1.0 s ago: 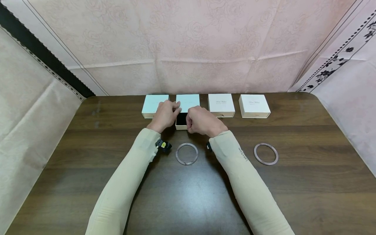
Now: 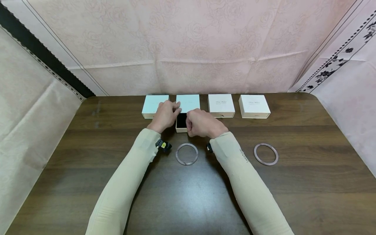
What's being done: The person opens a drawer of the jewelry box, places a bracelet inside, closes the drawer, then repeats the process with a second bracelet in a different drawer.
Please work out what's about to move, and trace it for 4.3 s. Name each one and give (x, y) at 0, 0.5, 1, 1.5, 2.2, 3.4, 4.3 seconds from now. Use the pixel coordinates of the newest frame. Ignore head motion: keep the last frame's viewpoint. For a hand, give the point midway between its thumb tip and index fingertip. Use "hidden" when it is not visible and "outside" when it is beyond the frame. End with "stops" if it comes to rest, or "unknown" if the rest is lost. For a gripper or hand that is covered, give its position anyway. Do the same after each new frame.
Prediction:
pale lilac bangle bracelet: (187, 154) (187, 154) (187, 154) (187, 154) (187, 155) (189, 152) (190, 143)
right hand: (192, 132) (189, 134) (185, 141) (183, 152) (183, 157) (188, 154) (187, 145)

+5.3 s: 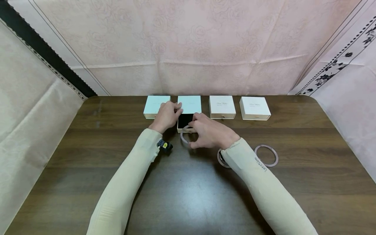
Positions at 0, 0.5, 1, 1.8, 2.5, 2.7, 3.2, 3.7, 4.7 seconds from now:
pale lilac bangle bracelet: (191, 136) (191, 134) (190, 132) (190, 129) (189, 126) (189, 125) (189, 122) stops
right hand: (189, 138) (188, 134) (187, 134) (189, 132) (189, 129) (189, 128) (188, 126) (186, 125) (185, 124)

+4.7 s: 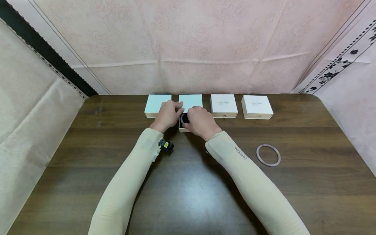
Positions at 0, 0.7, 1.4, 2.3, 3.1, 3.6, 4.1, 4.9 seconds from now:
right hand: (186, 123) (187, 124) (189, 127) (194, 132) stops

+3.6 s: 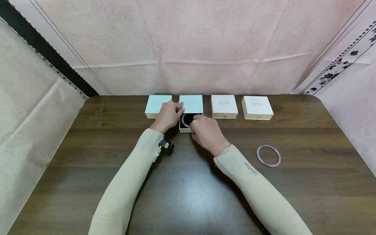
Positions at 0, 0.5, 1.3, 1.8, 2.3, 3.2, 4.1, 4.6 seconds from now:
right hand: (194, 134) (193, 134) (194, 133) (193, 132) (193, 131) (194, 128) stops

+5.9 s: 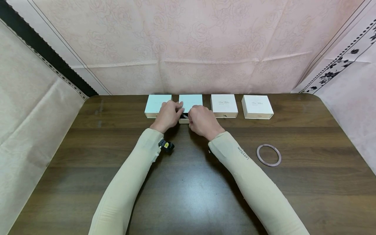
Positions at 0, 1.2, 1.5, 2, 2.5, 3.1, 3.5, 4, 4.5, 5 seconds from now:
right hand: (193, 124) (193, 122) (192, 122) (192, 121) (192, 121) (192, 119) (191, 119) (192, 118) (196, 117) (196, 112)

